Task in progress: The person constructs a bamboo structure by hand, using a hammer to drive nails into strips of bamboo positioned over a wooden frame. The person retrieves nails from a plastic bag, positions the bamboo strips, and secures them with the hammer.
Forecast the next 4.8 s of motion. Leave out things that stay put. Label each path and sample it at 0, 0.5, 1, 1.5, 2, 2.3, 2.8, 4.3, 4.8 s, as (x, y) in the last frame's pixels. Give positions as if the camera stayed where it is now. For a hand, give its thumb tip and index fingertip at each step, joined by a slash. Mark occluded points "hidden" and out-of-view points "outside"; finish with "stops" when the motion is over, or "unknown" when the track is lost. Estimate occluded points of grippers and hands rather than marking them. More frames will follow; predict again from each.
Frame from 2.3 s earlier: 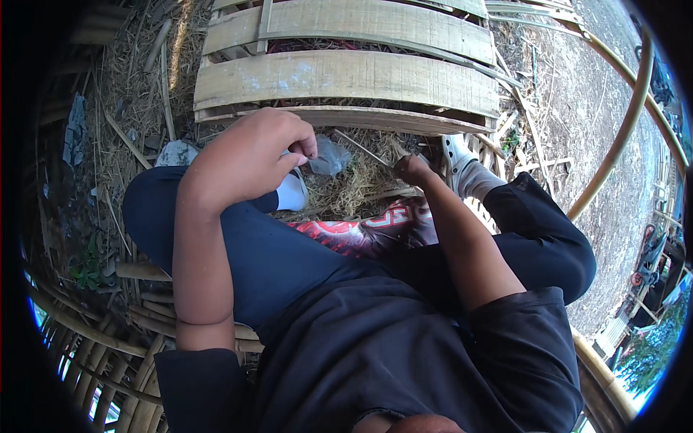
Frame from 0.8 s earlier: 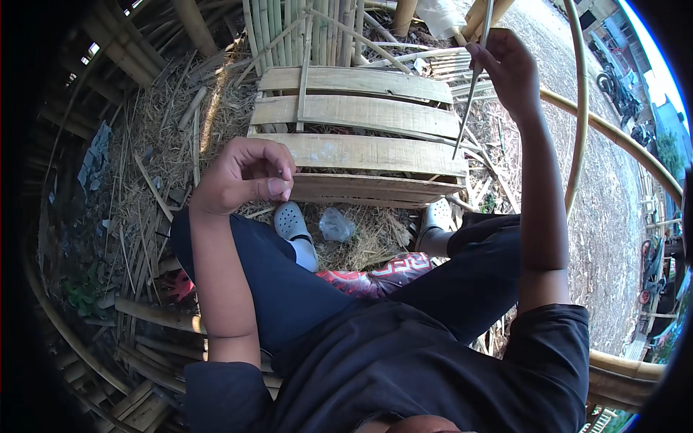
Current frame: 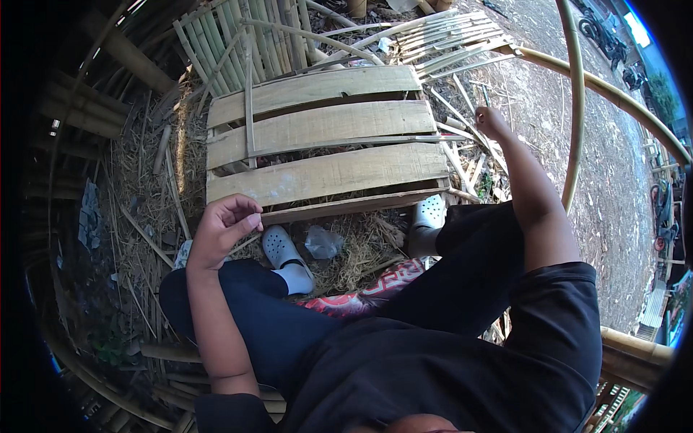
left hand: (258, 218)/(258, 213) (281, 208)/(282, 203) (295, 205)/(296, 198) (257, 167)/(257, 157) (163, 216)/(165, 208) (145, 221)/(148, 214) (325, 98)/(325, 94) (390, 216)/(390, 210) (364, 178)/(360, 174)
right hand: (475, 124)/(476, 118) (461, 144)/(458, 136) (457, 75)/(456, 67) (294, 128)/(285, 122) (308, 263)/(302, 260) (350, 273)/(352, 267) (330, 247)/(326, 236) (462, 197)/(470, 187) (445, 204)/(447, 201)

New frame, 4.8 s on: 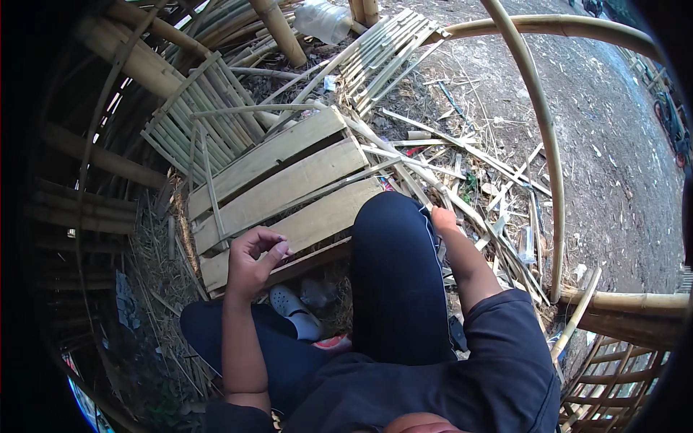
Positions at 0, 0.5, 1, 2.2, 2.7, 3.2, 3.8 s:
hammer with wooden handle: hidden hidden (465, 90) (286, 166) (280, 170) stops
long thin bamboo strip: (319, 192) (319, 192) (319, 192) (319, 192) (314, 204) (315, 204) (308, 209)
left hand: (284, 246)/(282, 242) (202, 245)/(204, 238) (143, 258)/(146, 250) (225, 242)/(226, 238) (240, 253)/(241, 249) (239, 254)/(241, 249) (232, 251)/(233, 247)
right hand: (432, 219)/(434, 215) (449, 204)/(454, 196) (505, 110)/(520, 99) (312, 171)/(313, 158) (297, 217)/(293, 209) (289, 211)/(293, 211) (299, 206)/(299, 208)

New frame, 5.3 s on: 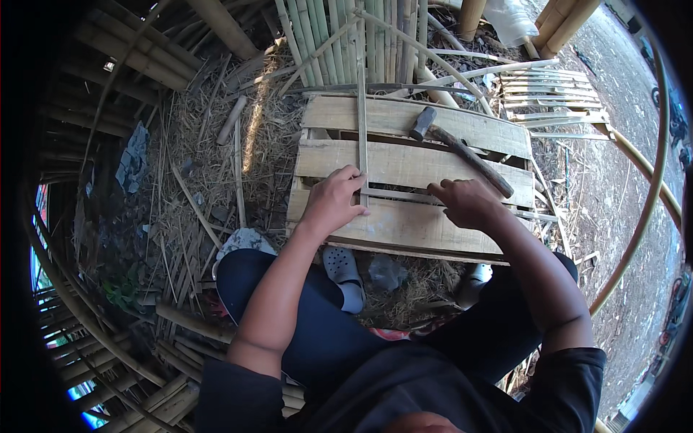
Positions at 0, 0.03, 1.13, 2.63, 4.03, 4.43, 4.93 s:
hammer with wooden handle: (460, 149) (460, 149) (460, 149) (442, 136) (466, 194) (455, 199) (439, 193)
thin greenish bamboo strip: (362, 117) (362, 117) (370, 106) stops
left hand: (365, 212)/(364, 178) (364, 211)/(363, 177) (366, 199)/(369, 166) (358, 171)/(360, 159) (376, 185)/(375, 172) (359, 179)/(358, 170) (359, 176)/(358, 168)
right hand: (449, 203)/(434, 191) (448, 204)/(431, 190) (443, 198)/(419, 190) (458, 155)/(470, 172) (454, 190)/(473, 211) (448, 205)/(464, 226) (438, 212)/(444, 230)

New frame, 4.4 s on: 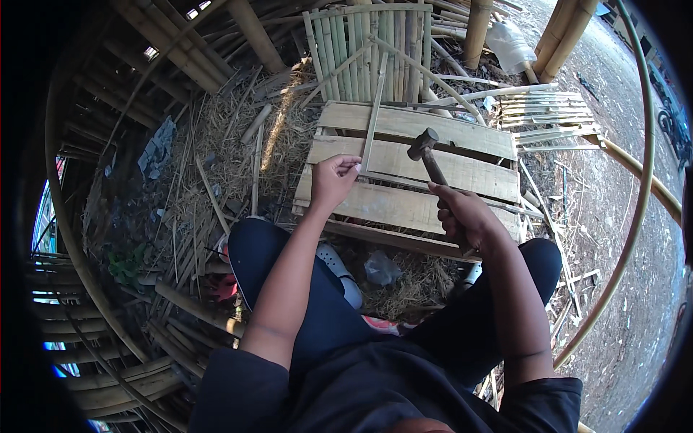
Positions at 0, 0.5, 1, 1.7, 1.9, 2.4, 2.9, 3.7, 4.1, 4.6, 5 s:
hammer with wooden handle: (437, 179) (425, 174) (425, 174) (425, 174) (425, 175) (420, 163) (408, 166) stops
left hand: (361, 168)/(360, 161) (361, 167)/(361, 162) (360, 170)/(361, 163) (363, 173)/(363, 166) (360, 176)/(360, 171) (364, 173)/(365, 167) (360, 172)/(365, 163) (368, 184)/(365, 167) (369, 185)/(366, 166) (357, 168)/(357, 157) (362, 171)/(362, 163)
right hand: (431, 183)/(446, 203) (422, 189)/(430, 211) (422, 190)/(432, 211) (420, 191)/(433, 210) (422, 190)/(434, 215) (423, 199)/(440, 198) (423, 191)/(427, 183) (422, 188)/(425, 184) stops

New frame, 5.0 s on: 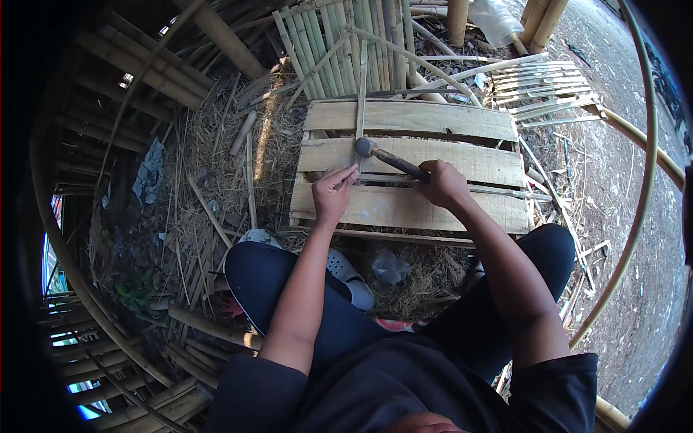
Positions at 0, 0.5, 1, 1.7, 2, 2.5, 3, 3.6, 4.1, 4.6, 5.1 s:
hammer with wooden handle: (400, 163) (400, 164) (400, 164) (400, 163) (400, 163) (394, 171) (386, 190) (387, 188) (384, 190) (388, 193) (396, 181)
thin greenish bamboo strip: (361, 107) (361, 107) (361, 107) (361, 107) (361, 107) (361, 107) (361, 107) (361, 107) (353, 100) (347, 101) (344, 105)
left hand: (356, 174)/(355, 165) (354, 174)/(351, 165) (354, 175)/(351, 171) (355, 177)/(354, 172) (356, 177)/(354, 173) (359, 179)/(356, 174) (361, 182)/(356, 181) (364, 181)/(357, 181) (362, 181)/(356, 182) (365, 183)/(361, 173) (368, 178)/(363, 179)
right hand: (415, 184)/(421, 177) (416, 187)/(422, 177) (417, 187)/(420, 177) (417, 187)/(420, 177) (417, 188)/(421, 179) (404, 194)/(420, 195) (399, 202)/(426, 221) (400, 201)/(425, 221) (396, 205)/(422, 224) (400, 206)/(425, 224) (408, 195)/(431, 216)

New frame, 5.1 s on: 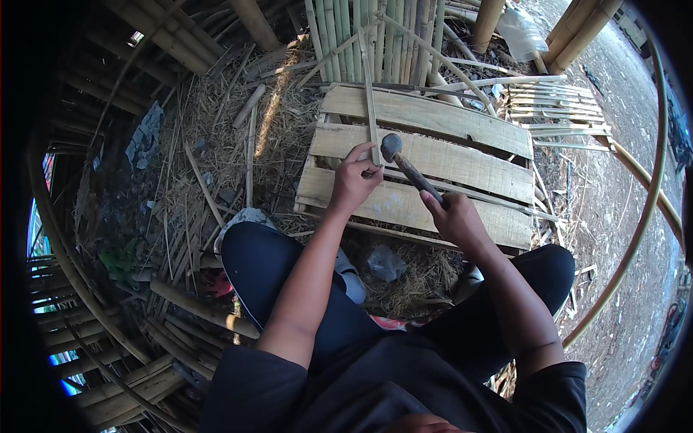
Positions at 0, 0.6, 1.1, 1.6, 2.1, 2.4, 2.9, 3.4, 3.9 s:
hammer with wooden handle: (418, 180) (450, 143) (465, 137) (469, 142) stops
thin greenish bamboo strip: (369, 92) (368, 94) (370, 94) (370, 94) (380, 102) (380, 102) (384, 108) stops
long thin bamboo strip: (472, 194) (472, 194) (472, 194) (470, 193) (478, 178) (471, 184) (470, 186) (471, 201) (474, 202)
left hand: (381, 171)/(376, 171) (380, 165)/(375, 168) (378, 167)/(374, 166) (375, 167)/(371, 169) (377, 167)/(374, 170) (370, 169)/(368, 173) (373, 183)/(368, 186) (376, 187)/(372, 186) (377, 189)/(373, 186)
right hand: (424, 195)/(442, 219) (452, 159)/(467, 166) (476, 150)/(480, 149) (456, 195)/(456, 185) (464, 173)/(461, 175) (457, 180)/(456, 182) (457, 182)/(457, 183) (458, 194)/(461, 194) (456, 198)/(462, 192)

